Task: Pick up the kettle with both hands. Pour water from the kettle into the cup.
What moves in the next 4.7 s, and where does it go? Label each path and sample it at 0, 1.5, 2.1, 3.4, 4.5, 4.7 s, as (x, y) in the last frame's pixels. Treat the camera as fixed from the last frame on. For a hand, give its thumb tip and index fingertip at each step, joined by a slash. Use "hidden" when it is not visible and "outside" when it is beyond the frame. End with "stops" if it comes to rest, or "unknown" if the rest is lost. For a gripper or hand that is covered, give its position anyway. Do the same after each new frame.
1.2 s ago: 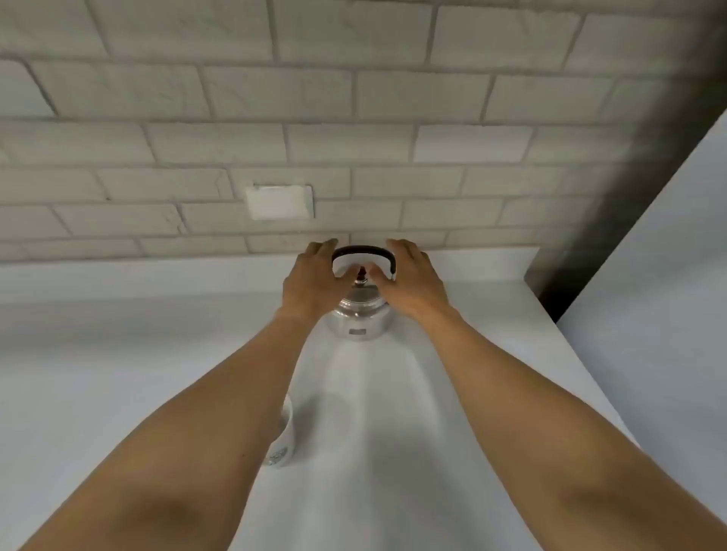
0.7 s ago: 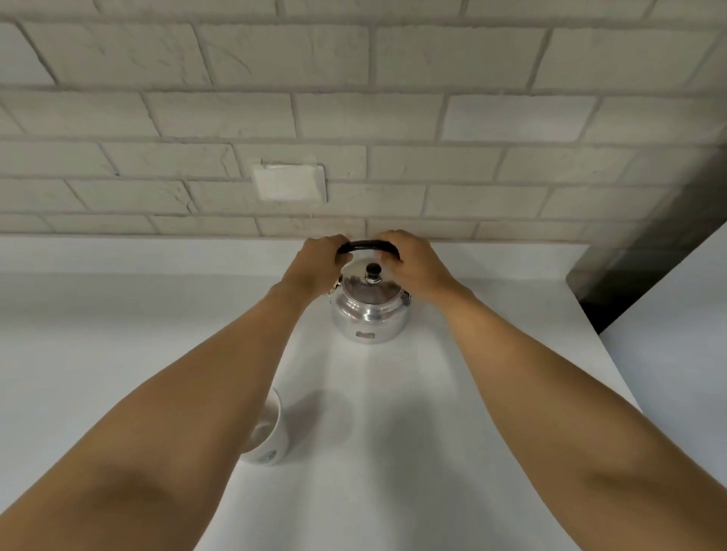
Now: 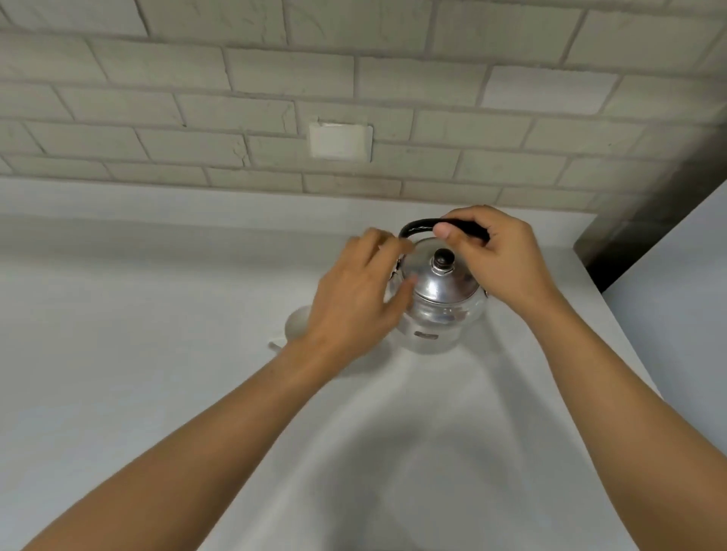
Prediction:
silver kettle with black handle: (437, 293) (424, 324) (425, 317) (424, 304) (424, 295) (423, 295)
left hand: (411, 280)/(407, 249) (420, 324)/(381, 278) (416, 312)/(382, 270) (408, 303)/(378, 266) (398, 298)/(374, 262) (395, 297)/(372, 260)
right hand: (441, 223)/(440, 221) (343, 266)/(341, 240) (327, 260)/(322, 238) (306, 260)/(307, 238) (299, 263)/(302, 241) (297, 262)/(298, 239)

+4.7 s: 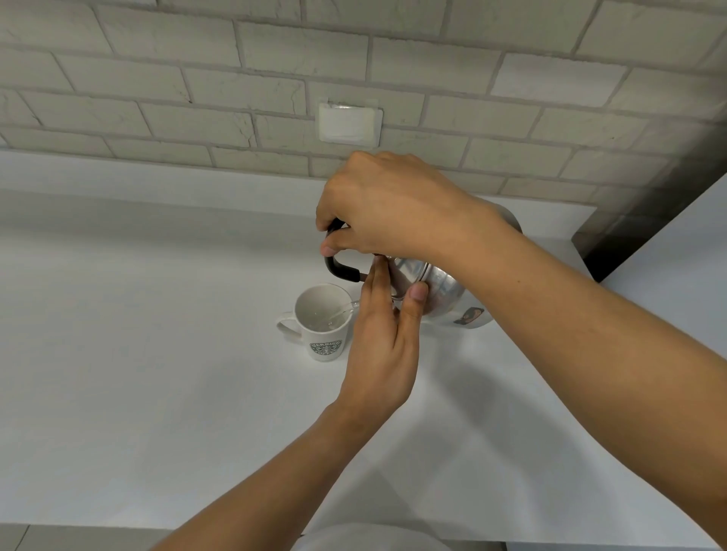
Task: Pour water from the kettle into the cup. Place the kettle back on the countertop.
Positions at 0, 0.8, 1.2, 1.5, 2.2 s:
silver kettle with black handle: (444, 273) (432, 293) (444, 299) (443, 283) (404, 226)
left hand: (414, 276)/(388, 241) (426, 297)/(393, 251) (394, 257)/(383, 226) (400, 229)/(407, 219) (375, 186)/(378, 188)
right hand: (317, 239)/(317, 217) (361, 232)/(359, 207) (438, 226)/(443, 207) (451, 214)/(456, 197) (440, 203)/(437, 206)

